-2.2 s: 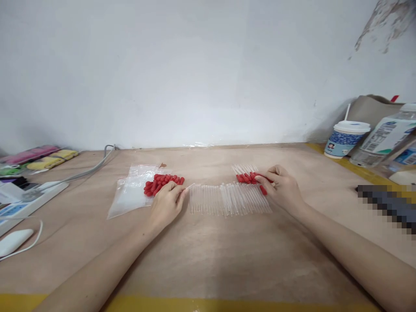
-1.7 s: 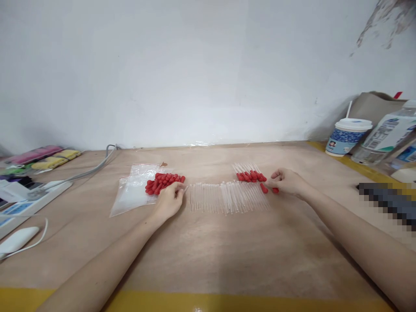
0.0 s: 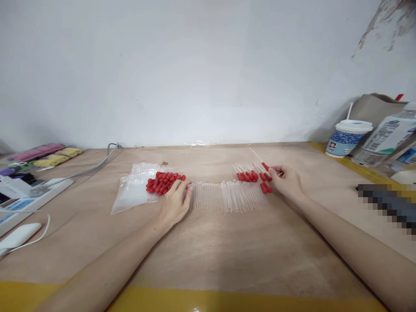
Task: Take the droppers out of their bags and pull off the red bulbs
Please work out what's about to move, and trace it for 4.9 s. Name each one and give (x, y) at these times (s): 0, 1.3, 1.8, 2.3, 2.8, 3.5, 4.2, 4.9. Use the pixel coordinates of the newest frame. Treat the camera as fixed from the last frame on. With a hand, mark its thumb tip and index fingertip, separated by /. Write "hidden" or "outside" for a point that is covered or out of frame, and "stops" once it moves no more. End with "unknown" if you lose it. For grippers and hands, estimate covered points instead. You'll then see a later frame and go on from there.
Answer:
red rubber bulb: (266, 166) (224, 210) (226, 207) (279, 175) (274, 187) stops
red rubber bulb: (267, 177) (267, 177) (267, 177) (267, 177) (267, 177) (268, 174) (223, 199) (223, 210)
clear dropper tube: (256, 156) (214, 208) (215, 209) (184, 186) (187, 193) hidden hidden hidden
clear dropper tube: hidden hidden hidden hidden (259, 168) (261, 167) (211, 199) (214, 208)
left hand: (191, 189)/(193, 184) (214, 210)/(217, 209) (210, 213)/(214, 211) (179, 190)/(180, 186) (185, 191)/(186, 186) (189, 190)/(190, 185) (209, 203)/(214, 195) (214, 210)/(218, 207)
right hand: (270, 170)/(269, 171) (226, 211)/(221, 206) (237, 211)/(226, 209) (272, 178)/(275, 178) (269, 175)/(272, 182) (268, 172)/(268, 177) (231, 200)/(231, 199) (223, 211)/(219, 207)

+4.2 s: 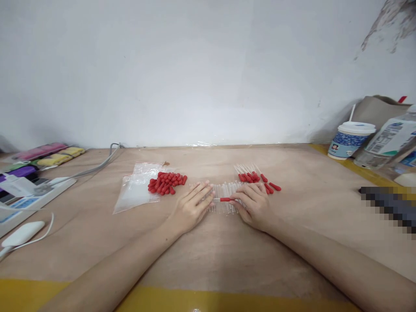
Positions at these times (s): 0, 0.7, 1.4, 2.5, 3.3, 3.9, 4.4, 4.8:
red rubber bulb: (226, 199) (225, 210) (228, 214) (281, 179) hidden hidden (276, 186) (276, 186)
red rubber bulb: (264, 178) (264, 178) (264, 178) (264, 178) (265, 173) (235, 183) (229, 205) (227, 211)
clear dropper tube: (213, 199) (216, 209) (217, 212) (187, 192) hidden hidden hidden hidden
clear dropper tube: hidden hidden hidden (258, 169) (258, 167) (224, 178) (216, 205) (217, 209)
left hand: (211, 204)/(217, 195) (216, 210)/(220, 208) (213, 215)/(218, 213) (190, 189)/(186, 183) (191, 187)/(189, 181) (201, 194)/(208, 182) (216, 207)/(219, 202) (216, 212)/(219, 209)
right hand: (233, 200)/(233, 200) (225, 211)/(221, 207) (230, 216)/(225, 210) (269, 176)/(273, 184) (264, 174)/(268, 180) (243, 186)/(244, 187) (227, 209)/(224, 200) (228, 212)/(223, 209)

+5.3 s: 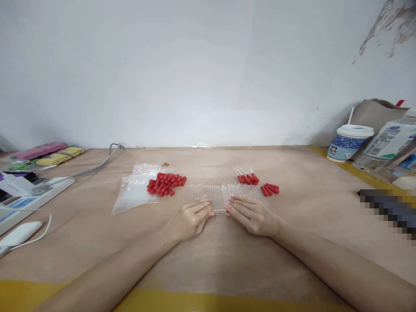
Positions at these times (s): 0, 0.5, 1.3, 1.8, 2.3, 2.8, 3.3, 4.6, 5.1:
red rubber bulb: (228, 211) (279, 169) (272, 182) hidden hidden hidden hidden hidden hidden
red rubber bulb: hidden hidden (255, 179) (255, 177) (238, 181) (224, 199) (221, 212) (283, 172) (271, 183)
clear dropper tube: (216, 211) (183, 186) (183, 194) hidden hidden hidden hidden hidden hidden
clear dropper tube: hidden hidden hidden (245, 170) (224, 176) (210, 200) (213, 210) (185, 190) (185, 197)
left hand: (212, 215)/(217, 213) (178, 188)/(178, 190) (184, 189)/(182, 188) (190, 191)/(191, 185) (197, 194)/(203, 183) (212, 202)/(216, 197) (217, 211)/(221, 208) (184, 189)/(186, 187) (190, 193)/(189, 192)
right hand: (233, 213)/(225, 210) (272, 170)/(274, 168) (266, 172)/(268, 179) (253, 176)/(259, 180) (244, 185)/(244, 182) (233, 200)/(230, 198) (223, 213)/(219, 209) (271, 173)/(275, 173) (269, 176)/(271, 180)

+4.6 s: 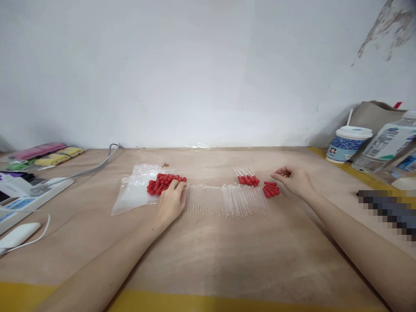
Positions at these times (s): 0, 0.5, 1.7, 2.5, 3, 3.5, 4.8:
red rubber bulb: (283, 173) (271, 184) hidden hidden hidden hidden hidden
red rubber bulb: hidden hidden (231, 196) (227, 216) (231, 210) (277, 169) hidden
clear dropper tube: hidden hidden (215, 191) (216, 215) (216, 209) (180, 191) hidden
left hand: (185, 189)/(186, 188) (190, 194)/(190, 193) (198, 197)/(204, 186) (213, 216)/(218, 216) (204, 208)/(208, 208) (173, 191)/(176, 190) (205, 214)/(209, 213)
right hand: (271, 174)/(275, 174) (270, 177)/(271, 181) (239, 198)/(233, 194) (228, 217)/(224, 213) (236, 209)/(230, 205) (269, 172)/(270, 170) unknown

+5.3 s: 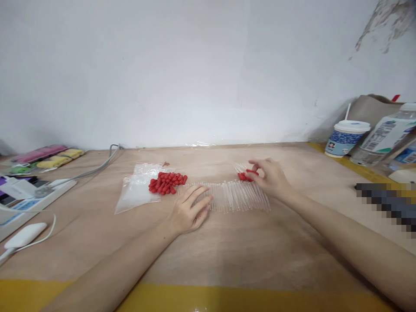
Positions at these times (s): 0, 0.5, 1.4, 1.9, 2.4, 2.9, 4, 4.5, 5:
red rubber bulb: (252, 172) (231, 209) (240, 205) (286, 168) (276, 172) (274, 179) hidden hidden hidden
red rubber bulb: hidden hidden hidden hidden hidden hidden (235, 201) (228, 208) (228, 211)
clear dropper tube: (240, 167) (220, 205) (210, 202) (182, 189) (185, 194) hidden hidden hidden hidden
clear dropper tube: hidden hidden hidden hidden hidden hidden (220, 201) (218, 209) (218, 210)
left hand: (206, 207)/(214, 199) (218, 211)/(224, 203) (202, 204)/(206, 203) (178, 189)/(181, 189) (185, 193)/(184, 194) (197, 200)/(198, 200) (216, 211)/(223, 198) (220, 211)/(222, 207) (218, 213)/(220, 212)
right hand: (249, 173)/(248, 167) (231, 208)/(225, 205) (242, 207)/(234, 203) (281, 168)/(282, 168) (277, 174)/(278, 172) (274, 172)/(274, 174) (241, 202)/(239, 203) (226, 211)/(223, 203) (230, 213)/(225, 211)

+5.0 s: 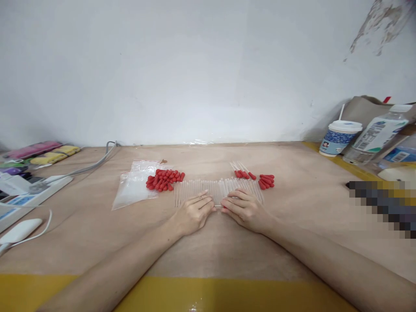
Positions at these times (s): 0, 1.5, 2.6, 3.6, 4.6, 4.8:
red rubber bulb: (224, 207) (267, 172) hidden hidden hidden hidden
red rubber bulb: (252, 176) (252, 176) (252, 174) (227, 205) (278, 166) (279, 165)
clear dropper tube: (214, 206) (184, 189) hidden hidden hidden hidden
clear dropper tube: (245, 167) (245, 167) (245, 167) (217, 205) (186, 179) (186, 183)
left hand: (214, 209)/(216, 208) (187, 190)/(185, 187) (191, 194)/(190, 187) (216, 209)/(219, 204) (181, 185)/(186, 180) (185, 188)/(189, 188)
right hand: (226, 209)/(221, 207) (270, 173)/(272, 168) (251, 172)/(255, 175) (226, 206)/(223, 204) (278, 169)/(276, 164) (280, 169)/(280, 166)

